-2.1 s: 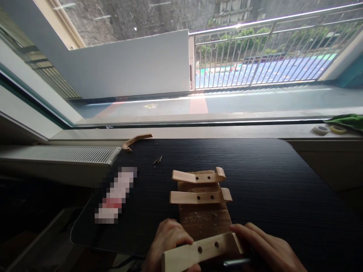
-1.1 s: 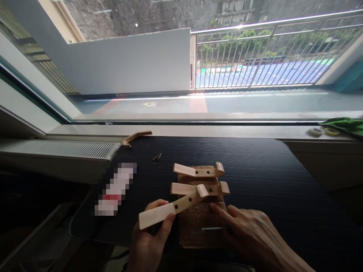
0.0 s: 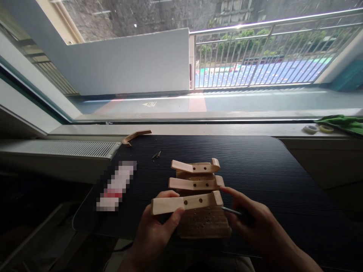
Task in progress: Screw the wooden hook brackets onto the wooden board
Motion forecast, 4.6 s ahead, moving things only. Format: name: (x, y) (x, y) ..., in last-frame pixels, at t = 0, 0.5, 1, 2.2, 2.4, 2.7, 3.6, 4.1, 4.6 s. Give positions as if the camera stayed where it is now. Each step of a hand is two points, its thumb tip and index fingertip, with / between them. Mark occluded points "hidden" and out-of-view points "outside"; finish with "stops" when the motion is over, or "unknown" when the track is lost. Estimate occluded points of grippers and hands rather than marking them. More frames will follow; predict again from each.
wooden hook bracket: (187, 202) (192, 199) (196, 201) (199, 201) (199, 203) (199, 203) (200, 204) stops
screwdriver: (238, 214) (229, 209) (228, 207) (232, 209) (233, 210) (233, 209) (228, 211) (224, 209) (222, 209)
left hand: (180, 208)/(178, 198) (185, 204)/(184, 193) (188, 206)/(187, 198) (188, 207)/(185, 198) (188, 208)/(186, 198) (189, 208)/(187, 200) (190, 208)/(188, 202) (191, 209)/(190, 205) (162, 201)/(165, 190)
right hand: (232, 214)/(221, 189) (228, 207)/(217, 187) (228, 206)/(217, 189) (230, 206)/(221, 188) (231, 207)/(221, 190) (230, 208)/(222, 190) (225, 207)/(220, 193) stops

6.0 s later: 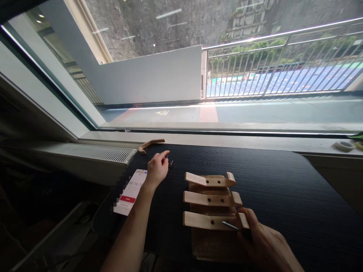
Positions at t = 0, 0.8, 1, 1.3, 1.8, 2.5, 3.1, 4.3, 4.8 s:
wooden hook bracket: (214, 223) (222, 222) (222, 221) (223, 220) (224, 220) (223, 219) (223, 220) (220, 222) hidden
screwdriver: (238, 229) (238, 229) (238, 229) (238, 229) (237, 229) (236, 229) (236, 229) (226, 227) hidden
left hand: (168, 159)/(170, 152) (213, 220)/(220, 226) (213, 221)/(220, 224) (214, 220)/(219, 227) (214, 222)/(222, 229) (213, 221)/(221, 225) (215, 223)/(221, 226) (216, 226)/(219, 226) (212, 221)/(219, 222)
right hand: (242, 227)/(237, 214) (244, 228)/(238, 215) (245, 229)/(239, 216) (245, 229)/(239, 215) (245, 228)/(239, 216) (243, 227)/(238, 215) (243, 228)/(237, 212) (243, 231)/(228, 233) unknown

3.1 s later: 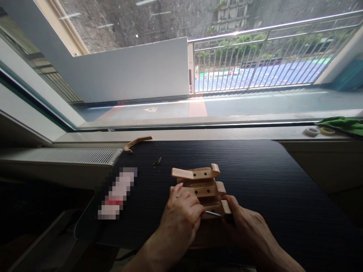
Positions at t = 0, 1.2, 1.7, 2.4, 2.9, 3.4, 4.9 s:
wooden hook bracket: (209, 209) (204, 212) hidden hidden hidden hidden (203, 217)
screwdriver: (221, 216) (209, 217) hidden hidden hidden hidden hidden
left hand: (200, 213)/(206, 216) (201, 216)/(204, 216) (197, 212)/(204, 212) (197, 211)/(204, 201) (194, 211)/(202, 200) (195, 210)/(203, 197) (195, 210)/(202, 205)
right hand: (227, 215)/(221, 201) (223, 218)/(210, 222) unknown

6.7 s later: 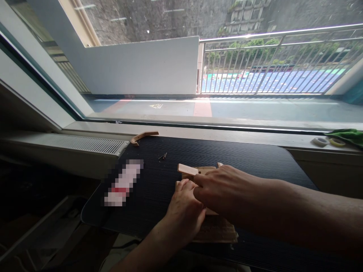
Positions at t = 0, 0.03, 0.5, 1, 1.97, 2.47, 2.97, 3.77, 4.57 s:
left hand: (202, 204)/(209, 194) (202, 204)/(210, 193) (203, 205)/(208, 200) (203, 205)/(208, 197) (202, 203)/(208, 199) (206, 215)/(209, 202) (203, 207)/(207, 202) stops

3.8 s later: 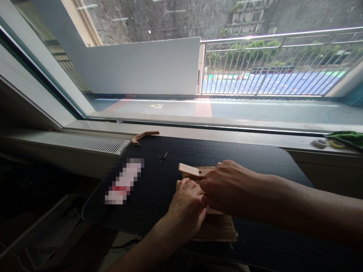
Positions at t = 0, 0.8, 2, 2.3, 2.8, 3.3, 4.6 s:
left hand: (204, 205)/(209, 206) (204, 204)/(208, 203) (205, 205)/(208, 207) (204, 203)/(210, 199) (205, 203)/(211, 197) (206, 203)/(211, 200) (205, 207)/(207, 208)
right hand: (211, 195)/(213, 200) (215, 196)/(213, 204) (217, 196)/(220, 205) (219, 203)/(215, 211) (217, 201)/(212, 208) (217, 198)/(215, 206) (214, 196)/(215, 202)

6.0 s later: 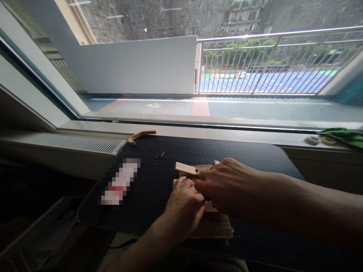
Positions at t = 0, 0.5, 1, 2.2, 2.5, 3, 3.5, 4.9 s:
right hand: (210, 196)/(210, 199) (211, 196)/(211, 199) (213, 195)/(218, 202) (210, 194)/(209, 197) (212, 198)/(212, 203) (214, 198)/(211, 203) (213, 198)/(206, 197) (211, 198)/(211, 204)

